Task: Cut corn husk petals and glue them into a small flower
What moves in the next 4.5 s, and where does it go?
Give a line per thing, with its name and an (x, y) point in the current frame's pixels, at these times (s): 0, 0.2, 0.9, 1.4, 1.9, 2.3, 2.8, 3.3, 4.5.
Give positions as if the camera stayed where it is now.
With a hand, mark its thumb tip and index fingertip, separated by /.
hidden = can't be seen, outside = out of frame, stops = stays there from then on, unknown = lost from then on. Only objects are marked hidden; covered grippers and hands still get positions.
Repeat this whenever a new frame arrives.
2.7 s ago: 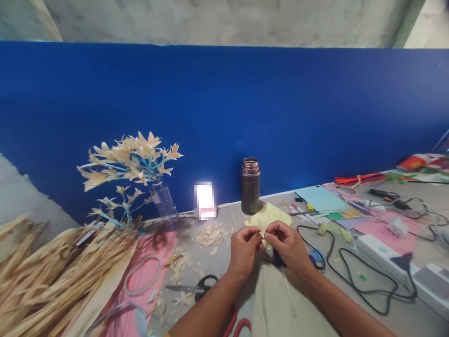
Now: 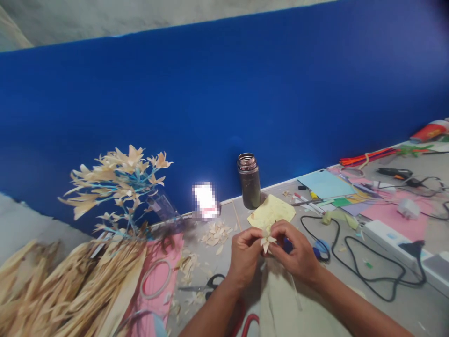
small corn husk flower: (267, 241) (266, 251) (260, 252) (263, 253) (262, 255) (259, 251) (262, 256) (264, 250) (260, 253)
left hand: (271, 241)/(269, 245) (270, 249)/(268, 253) (262, 254)/(261, 258) (265, 255)/(265, 259) (266, 256)/(264, 264) (262, 254)/(261, 258) (261, 255)/(264, 258) (265, 255)/(266, 250) (259, 254)/(261, 259)
right hand: (271, 241)/(273, 243) (268, 249)/(271, 250) (264, 252)/(265, 251) (272, 254)/(265, 259) (272, 253)/(269, 260) (266, 253)/(265, 257) (268, 252)/(265, 258) (270, 248)/(268, 255) (264, 251)/(265, 256)

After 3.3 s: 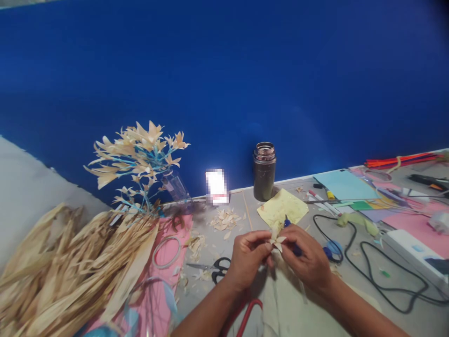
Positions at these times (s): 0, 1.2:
left hand: (277, 246)/(277, 241) (269, 244)/(271, 249)

